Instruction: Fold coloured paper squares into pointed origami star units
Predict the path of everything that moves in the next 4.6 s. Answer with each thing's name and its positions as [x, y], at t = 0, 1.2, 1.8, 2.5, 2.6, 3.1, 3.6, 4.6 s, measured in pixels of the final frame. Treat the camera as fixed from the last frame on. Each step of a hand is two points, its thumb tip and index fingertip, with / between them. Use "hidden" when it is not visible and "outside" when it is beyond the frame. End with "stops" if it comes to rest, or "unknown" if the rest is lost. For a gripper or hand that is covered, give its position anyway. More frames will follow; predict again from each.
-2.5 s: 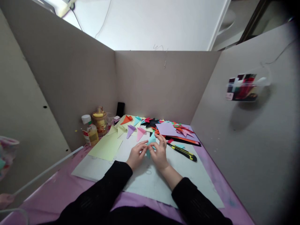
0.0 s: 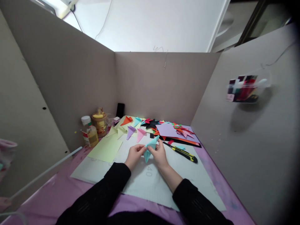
light blue origami unit: [150, 148] [151, 150] [148, 153] [148, 147] [146, 146] [145, 151] [146, 152] [137, 146]
left hand: [147, 148]/[147, 148] [148, 149]/[148, 149] [145, 149]/[147, 149] [137, 140]/[135, 139] [141, 142]/[138, 139] [146, 147]/[141, 142] [147, 149]/[143, 146] [137, 141]/[136, 139]
right hand: [149, 146]/[154, 138] [150, 146]/[153, 140] [151, 148]/[150, 142] [154, 145]/[154, 147] [153, 145]/[152, 147] [148, 146]/[148, 147] [151, 145]/[150, 149] [148, 155]/[148, 156]

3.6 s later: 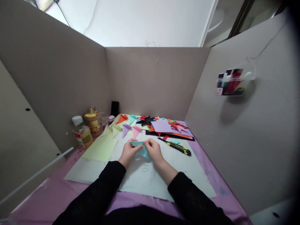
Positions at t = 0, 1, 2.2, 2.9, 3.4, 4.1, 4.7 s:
light blue origami unit: [141, 149] [132, 144] [140, 144] stops
left hand: [142, 146]/[138, 143] [132, 138]/[131, 137] [142, 145]/[142, 145] [144, 148]/[143, 145] [144, 147]/[142, 145] [144, 148]/[143, 148] [144, 149]/[141, 144]
right hand: [145, 142]/[145, 146] [143, 151]/[143, 153] [145, 143]/[147, 145] [144, 144]/[147, 147] [145, 143]/[145, 142] [146, 142]/[145, 142] [144, 144]/[147, 148]

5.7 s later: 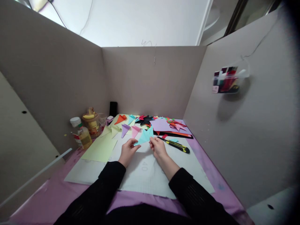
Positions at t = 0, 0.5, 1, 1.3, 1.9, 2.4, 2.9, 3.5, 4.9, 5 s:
light blue origami unit: [145, 136] [145, 135] [146, 135] [146, 136] [148, 135] [136, 142] [137, 145] [139, 145] [138, 148] [137, 149]
left hand: [140, 145]/[137, 142] [138, 143]/[136, 141] [139, 142]/[135, 140] [141, 143]/[138, 142] [144, 148]/[140, 145] [140, 145]/[138, 142] [137, 144]/[136, 141] [140, 144]/[139, 141] [138, 142]/[135, 137] [141, 146]/[135, 137]
right hand: [150, 137]/[152, 142] [150, 137]/[151, 142] [146, 139]/[147, 143] [145, 139]/[146, 145] [147, 138]/[150, 144] [139, 149]/[143, 151] [138, 151]/[141, 153] [142, 144]/[144, 146] [143, 146]/[146, 148] [142, 147]/[145, 149]

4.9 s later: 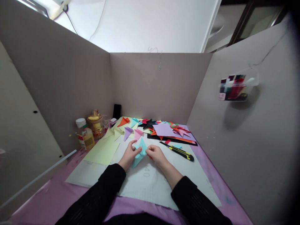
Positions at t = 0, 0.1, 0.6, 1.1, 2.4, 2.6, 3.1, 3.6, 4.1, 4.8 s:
light blue origami unit: [140, 152] [139, 153] [140, 153] [146, 146] [141, 122] stops
pale green paper square: [102, 152] [102, 152] [102, 152] [102, 152] [102, 152] [102, 152] [102, 151] [125, 137] [139, 146] [139, 145]
left hand: [141, 146]/[138, 141] [143, 150]/[138, 140] [136, 143]/[133, 137] [145, 154]/[144, 148] [142, 166]/[148, 159] [136, 154]/[140, 149] [113, 156]/[111, 157] [119, 142]/[117, 138] [129, 150]/[126, 148] [128, 148]/[127, 146]
right hand: [146, 151]/[148, 153] [145, 152]/[148, 154] [145, 152]/[149, 155] [149, 146]/[152, 151] [143, 124]/[144, 123] [141, 146]/[140, 147] [144, 155]/[142, 156] [143, 151]/[142, 145] [148, 146]/[147, 144] [150, 147]/[150, 142]

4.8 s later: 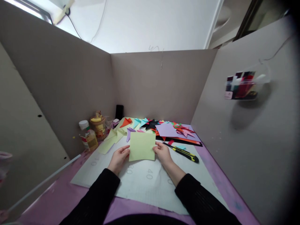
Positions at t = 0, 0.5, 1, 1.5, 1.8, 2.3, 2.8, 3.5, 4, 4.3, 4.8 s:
pale green paper square: [142, 146] [138, 146] [137, 147] [137, 148] [138, 148] [139, 152] [144, 146] [142, 145] [140, 147] [149, 142] [146, 144]
pale green paper square: hidden [134, 144] [133, 144] [133, 144] [133, 144] [133, 147] [125, 149] [106, 152] stops
left hand: [131, 149]/[130, 147] [139, 156]/[141, 150] [143, 160]/[145, 155] [143, 161]/[144, 151] [143, 162]/[144, 152] [139, 161]/[141, 153] [121, 146]/[122, 146] [131, 149]/[127, 142] [135, 147]/[136, 143] [125, 164]/[125, 154] [127, 139]/[136, 144]
right hand: [153, 148]/[152, 143] [143, 155]/[143, 142] unknown

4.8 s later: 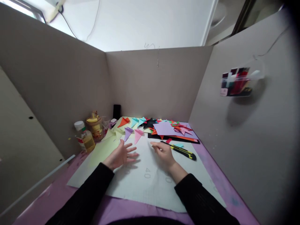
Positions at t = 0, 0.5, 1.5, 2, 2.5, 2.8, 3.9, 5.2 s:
pale green paper square: [143, 144] [136, 151] [145, 144] stops
left hand: [123, 140]/[134, 144] [132, 143]/[135, 141] [131, 141]/[133, 137] [137, 145]/[134, 148] [137, 144]/[133, 149] [136, 144]/[132, 149] [136, 145]/[130, 148] [136, 146]/[133, 146]
right hand: [154, 147]/[151, 146] [151, 156]/[143, 155] [156, 143]/[160, 148] [156, 142]/[159, 147] [156, 142]/[159, 140] stops

